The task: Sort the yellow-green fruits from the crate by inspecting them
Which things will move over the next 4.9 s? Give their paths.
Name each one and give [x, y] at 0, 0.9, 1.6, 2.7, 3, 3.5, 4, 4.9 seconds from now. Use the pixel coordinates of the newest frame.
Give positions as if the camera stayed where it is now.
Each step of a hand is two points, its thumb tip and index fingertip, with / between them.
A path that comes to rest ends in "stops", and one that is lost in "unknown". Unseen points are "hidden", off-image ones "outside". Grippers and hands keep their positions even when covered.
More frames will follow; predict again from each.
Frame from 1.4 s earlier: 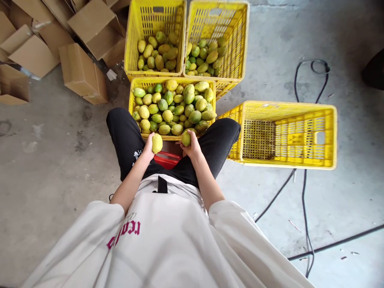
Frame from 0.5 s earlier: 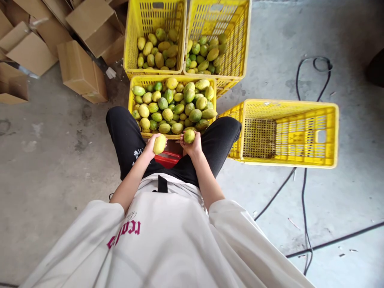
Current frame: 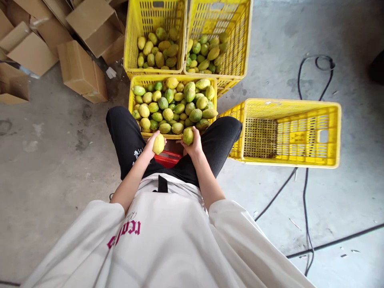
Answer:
right hand: [191, 124]/[188, 130] [190, 125]/[187, 128] [193, 123]/[192, 128] [182, 129]/[180, 131] [184, 130]/[179, 131] [179, 129]/[182, 132] unknown

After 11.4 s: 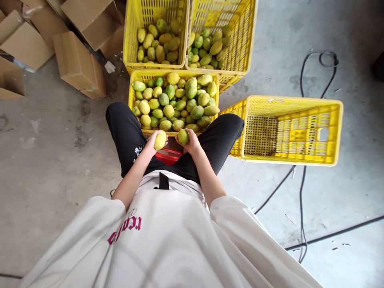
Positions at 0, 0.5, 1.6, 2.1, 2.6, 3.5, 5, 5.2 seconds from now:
left hand: [161, 128]/[163, 131] [164, 128]/[164, 132] [156, 128]/[160, 128] [165, 128]/[161, 130] [154, 126]/[161, 126] [152, 129]/[159, 128] [157, 128]/[159, 131] [156, 127]/[162, 131]
right hand: [183, 127]/[181, 128] [181, 121]/[185, 128] [191, 123]/[184, 126] [183, 122]/[183, 127] stops

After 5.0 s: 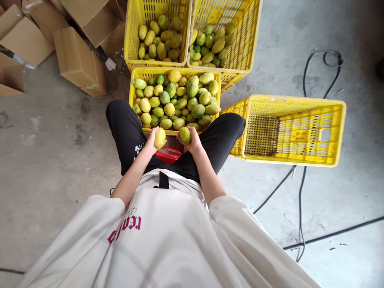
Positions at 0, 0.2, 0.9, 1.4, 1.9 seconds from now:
left hand: [157, 126]/[159, 130] [157, 126]/[162, 129] [160, 125]/[159, 130] [165, 124]/[164, 130] [158, 125]/[162, 129]
right hand: [184, 125]/[183, 127] [183, 122]/[182, 127] [184, 121]/[181, 126] [176, 123]/[180, 128] [185, 123]/[181, 127]

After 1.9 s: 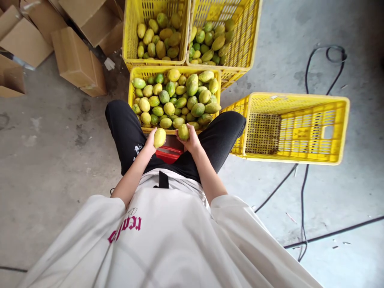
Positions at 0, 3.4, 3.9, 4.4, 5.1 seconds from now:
right hand: [185, 122]/[181, 126] [186, 122]/[182, 126] [192, 118]/[187, 115] [205, 119]/[203, 109] [188, 131]/[190, 127]

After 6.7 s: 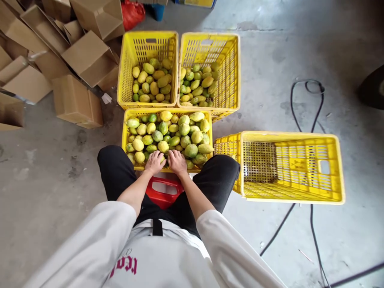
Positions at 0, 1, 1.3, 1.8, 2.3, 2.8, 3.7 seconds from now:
left hand: [163, 160]/[164, 156] [164, 160]/[160, 146] [164, 159]/[160, 145] [163, 158]/[159, 146] [163, 158]/[159, 146] [162, 158]/[160, 147] [166, 161]/[155, 154]
right hand: [168, 157]/[166, 153] [167, 159]/[169, 148] [166, 159]/[169, 150] [167, 159]/[170, 157] [167, 159]/[170, 156] [168, 159]/[169, 156] [170, 148]/[171, 149]

